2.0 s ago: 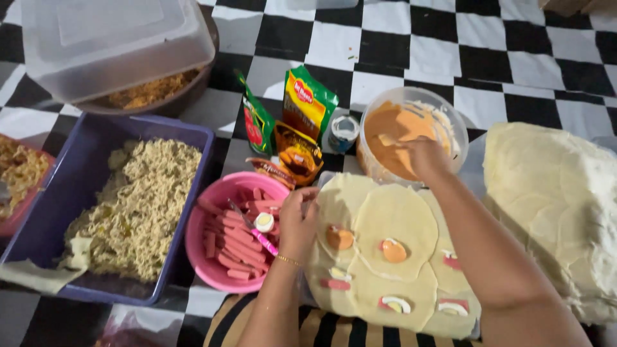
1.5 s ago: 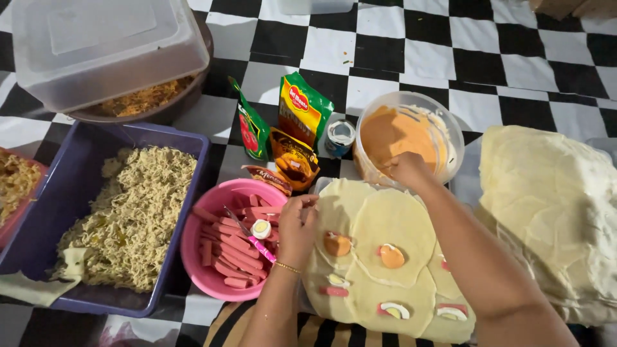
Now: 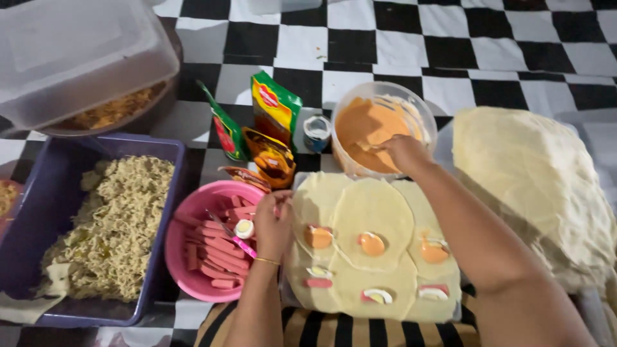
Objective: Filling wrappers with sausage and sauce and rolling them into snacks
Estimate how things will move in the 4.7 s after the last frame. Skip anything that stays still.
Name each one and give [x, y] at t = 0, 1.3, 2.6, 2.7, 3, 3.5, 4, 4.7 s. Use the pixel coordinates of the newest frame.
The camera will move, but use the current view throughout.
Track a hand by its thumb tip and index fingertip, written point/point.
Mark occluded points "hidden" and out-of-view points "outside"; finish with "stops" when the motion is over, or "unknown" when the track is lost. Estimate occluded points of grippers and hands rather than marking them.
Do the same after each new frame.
metal spoon: [373, 147] [339, 262] [367, 165] [379, 200] [399, 281] [384, 153] [384, 164] [364, 151]
right hand: [388, 149]/[379, 151] [366, 272]/[352, 268] [394, 178]/[385, 170] [412, 216]/[396, 205] [430, 298]/[410, 286] [405, 156]/[396, 153] [387, 165]/[386, 165] [379, 160]/[373, 156]

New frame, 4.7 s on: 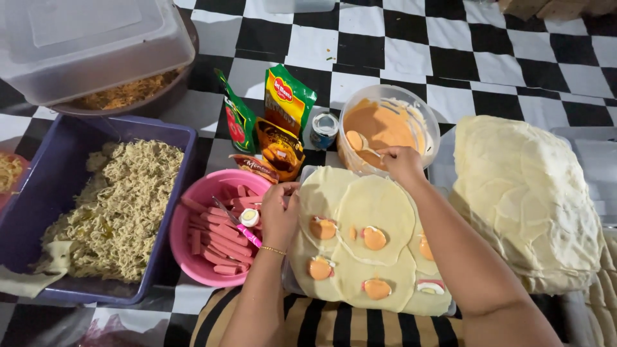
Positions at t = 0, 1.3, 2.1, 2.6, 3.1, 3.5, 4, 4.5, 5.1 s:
metal spoon: [371, 150] [502, 248] [413, 179] [380, 153] [438, 228] [480, 279] [480, 272] [417, 237] [424, 236]
left hand: [298, 194]/[299, 187] [296, 189]/[296, 182] [301, 192]/[303, 182] [303, 190]/[303, 182] [301, 189]/[303, 183] [299, 187]/[300, 181] [303, 189]/[304, 181] [336, 215]/[332, 204] [333, 220]/[332, 208]
right hand: [385, 160]/[379, 155] [512, 272]/[509, 256] [402, 159]/[405, 163] [391, 158]/[389, 157] [461, 245]/[449, 232] [499, 295]/[489, 281] [498, 291]/[489, 278] [434, 250]/[425, 238] [439, 250]/[430, 242]

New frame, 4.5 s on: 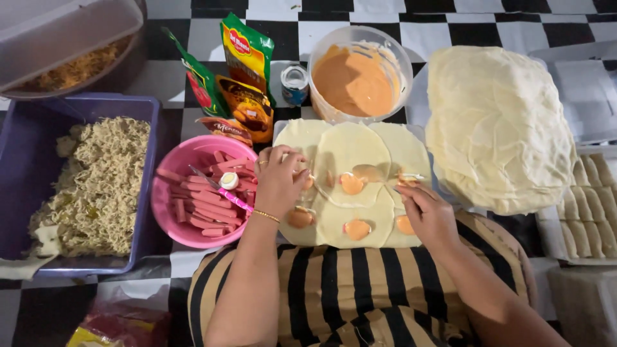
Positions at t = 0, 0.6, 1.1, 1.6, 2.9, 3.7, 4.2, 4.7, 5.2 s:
metal spoon: [388, 183] [393, 180] [370, 191] [348, 166] [371, 111] stops
left hand: [310, 173]/[304, 163] [309, 179]/[306, 166] [278, 157]/[273, 149] [285, 160]/[280, 149] [337, 186]/[334, 182] [316, 172]/[312, 171] [323, 178]/[324, 180] [339, 195]/[343, 189] [347, 198]/[341, 178]
right hand: [408, 196]/[398, 185] [411, 194]/[402, 187] [385, 203]/[376, 194] [372, 178]/[368, 174] [367, 200]/[369, 198] [344, 192]/[336, 187] [384, 172]/[389, 171] [365, 164]/[369, 158] [365, 171]/[368, 165]

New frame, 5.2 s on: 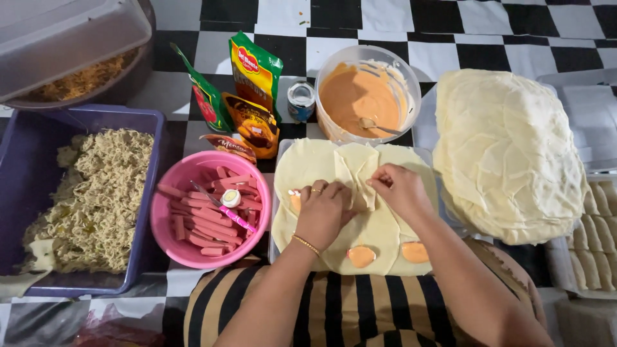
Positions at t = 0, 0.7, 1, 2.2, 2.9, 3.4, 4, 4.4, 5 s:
filled pastry wrapper: [356, 179] [353, 177] [351, 174] [358, 140] [392, 213] [432, 233] [543, 248] [528, 251] hidden
left hand: [354, 215]/[348, 194] [339, 187]/[340, 185] [340, 176]/[339, 177] [350, 141]/[346, 145] [333, 177]/[394, 175] [377, 226]/[414, 208] [325, 257]/[332, 239] [308, 249]/[315, 231] [322, 260]/[326, 244]
right hand: [373, 187]/[376, 181] [366, 203]/[366, 186] [363, 187]/[363, 184] [374, 149]/[370, 144] [402, 268]/[400, 190] [437, 244]/[431, 209] [543, 249]/[552, 251] [529, 262]/[530, 257] [468, 237]/[484, 220]

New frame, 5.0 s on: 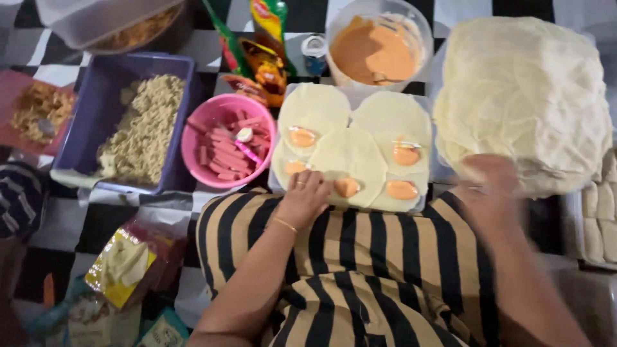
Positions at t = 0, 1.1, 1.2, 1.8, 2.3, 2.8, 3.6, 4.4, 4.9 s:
filled pastry wrapper: [348, 170] [334, 164] [333, 161] [343, 163] [346, 163] [341, 164] [339, 164] [345, 159] [344, 146]
left hand: [323, 202]/[326, 186] [331, 181]/[326, 180] [329, 181]/[326, 179] [317, 180]/[317, 175] [334, 191]/[337, 187] [341, 200]/[341, 174] [347, 208]/[348, 176] [347, 175]/[337, 166] [337, 152]/[336, 146]
right hand: [458, 182]/[471, 162] [355, 185]/[349, 179] [340, 192]/[335, 189] [395, 175]/[399, 179] [376, 174]/[381, 175] [355, 180]/[353, 180] [360, 159]/[360, 159] [357, 176]/[359, 170] [362, 156]/[363, 153]

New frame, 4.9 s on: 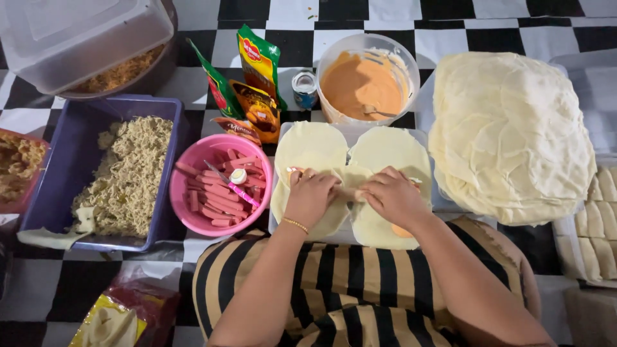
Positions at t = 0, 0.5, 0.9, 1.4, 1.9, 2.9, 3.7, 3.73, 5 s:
filled pastry wrapper: [348, 189] [353, 188] [355, 166] [366, 155] [387, 203] [592, 238] [578, 266] [577, 263] hidden
left hand: [338, 191]/[336, 184] [340, 198]/[337, 186] [345, 162]/[345, 160] [361, 171]/[364, 154] [342, 184]/[388, 176] [327, 222]/[333, 208] [312, 213]/[311, 197] [314, 210]/[313, 193] [299, 181]/[295, 177]
right hand: [365, 195]/[365, 191] [367, 197]/[361, 181] [371, 167]/[367, 168] [373, 156]/[377, 141] [386, 255]/[417, 177] [586, 245]/[602, 249] [572, 262]/[569, 263] [574, 263]/[572, 262] [338, 176]/[339, 174]

